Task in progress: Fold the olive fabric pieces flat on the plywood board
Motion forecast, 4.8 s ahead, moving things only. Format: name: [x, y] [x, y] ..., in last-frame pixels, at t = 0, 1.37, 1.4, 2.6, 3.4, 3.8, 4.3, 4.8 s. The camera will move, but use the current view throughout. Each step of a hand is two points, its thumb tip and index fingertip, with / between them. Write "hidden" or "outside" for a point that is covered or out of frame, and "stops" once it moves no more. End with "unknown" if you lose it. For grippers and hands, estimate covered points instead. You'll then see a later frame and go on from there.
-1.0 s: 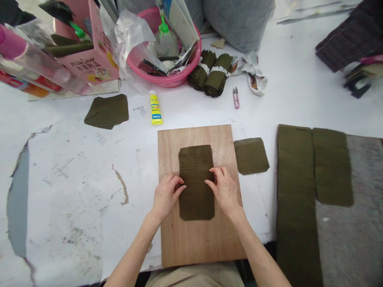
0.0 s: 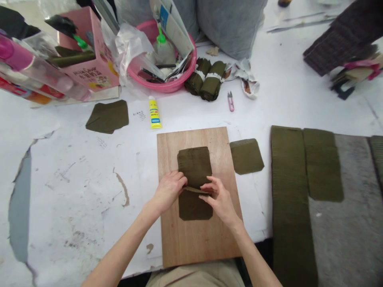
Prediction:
olive fabric piece with clipped corners: [196, 199] [264, 228] [272, 230] [323, 195] [321, 194] [322, 195] [330, 196] [327, 190]
right hand: [204, 194]/[207, 182] [290, 220]/[277, 212] [299, 222]/[287, 212] [346, 192]/[339, 196] [343, 192]/[339, 196] [344, 193]/[346, 193] [339, 186]/[344, 172] [351, 209]/[369, 193]

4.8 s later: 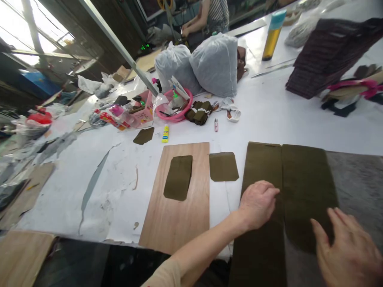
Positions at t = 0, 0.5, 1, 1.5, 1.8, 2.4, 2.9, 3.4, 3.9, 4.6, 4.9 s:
left hand: [272, 200]/[278, 192] [164, 167]/[167, 167] [167, 164]/[170, 164] [168, 164]/[170, 163] [168, 164]/[169, 164] [166, 169]/[168, 169] [171, 173]/[169, 172] stops
right hand: [311, 226]/[330, 207] [172, 187]/[170, 181] [174, 189]/[172, 181] [176, 190]/[175, 181] [175, 188]/[172, 181] [177, 182]/[176, 176] [185, 176]/[186, 176] [185, 176]/[186, 175] [186, 177]/[189, 176] [187, 176]/[189, 175] [185, 176]/[186, 175]

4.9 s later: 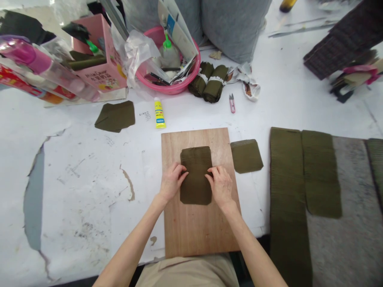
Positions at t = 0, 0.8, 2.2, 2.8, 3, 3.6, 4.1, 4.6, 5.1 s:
olive fabric piece with clipped corners: [196, 181] [197, 181] [197, 186] [197, 189] [196, 188] [216, 206] [318, 225] [345, 215] [340, 211]
left hand: [186, 173]/[185, 171] [186, 173]/[184, 174] [187, 172]/[190, 171] [188, 179]/[188, 179] [187, 181]/[187, 181] [204, 192]/[201, 189] [296, 202]/[277, 201] [317, 195]/[307, 198] [312, 191]/[305, 195]
right hand: [209, 174]/[209, 173] [208, 173]/[211, 177] [209, 179]/[207, 180] [207, 181]/[205, 181] [207, 180]/[207, 183] [227, 193]/[227, 200] [324, 211]/[317, 216] [357, 209]/[343, 210] [349, 206]/[337, 209]

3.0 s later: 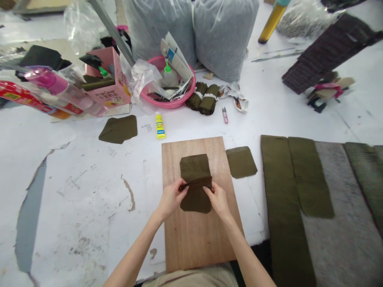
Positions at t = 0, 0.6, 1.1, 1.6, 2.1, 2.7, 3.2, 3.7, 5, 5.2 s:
olive fabric piece with clipped corners: [196, 194] [215, 209] [309, 222] [334, 213] [330, 210] [329, 210] [329, 209] [332, 210] [314, 204] [314, 204]
stack of olive fabric pieces: [195, 170] [195, 170] [195, 170] [195, 170] [195, 170] [195, 170] [195, 170] [195, 170] [196, 180] [195, 181]
left hand: [187, 187]/[187, 188] [203, 196]/[200, 194] [288, 202]/[271, 203] [308, 196]/[300, 199] [303, 193]/[298, 197] [302, 193]/[297, 196] [300, 192]/[296, 192] [299, 199]/[297, 196] [177, 159]/[181, 155] [180, 161]/[181, 154]
right hand: [206, 186]/[206, 189] [225, 197]/[226, 204] [314, 209]/[310, 216] [345, 207]/[334, 210] [338, 205]/[329, 209] [336, 205]/[330, 209] [339, 206]/[341, 205] [340, 206]/[335, 202] [190, 190]/[184, 184] [191, 187]/[184, 183]

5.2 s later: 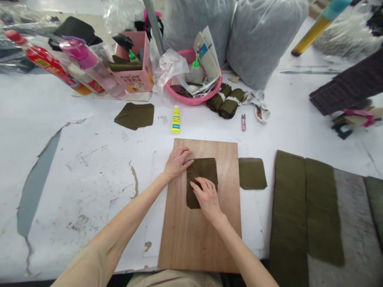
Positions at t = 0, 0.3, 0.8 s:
left hand: [191, 159]/[192, 153] [196, 170]/[194, 157] [197, 173]/[194, 155]
right hand: [197, 189]/[191, 183] [207, 174]/[208, 158] [204, 175]/[205, 170]

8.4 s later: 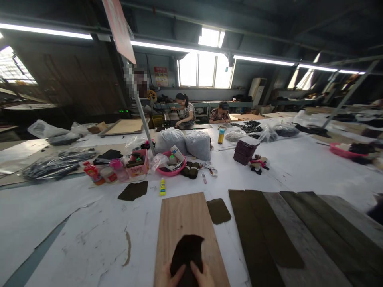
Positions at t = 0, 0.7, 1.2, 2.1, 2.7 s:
stack of olive fabric pieces: [187, 260] [173, 276] [180, 244] [180, 248] [180, 248]
right hand: [191, 261]/[191, 255] [182, 259]/[182, 257] [187, 239]/[188, 241] [177, 264]/[171, 257] [178, 265]/[173, 256]

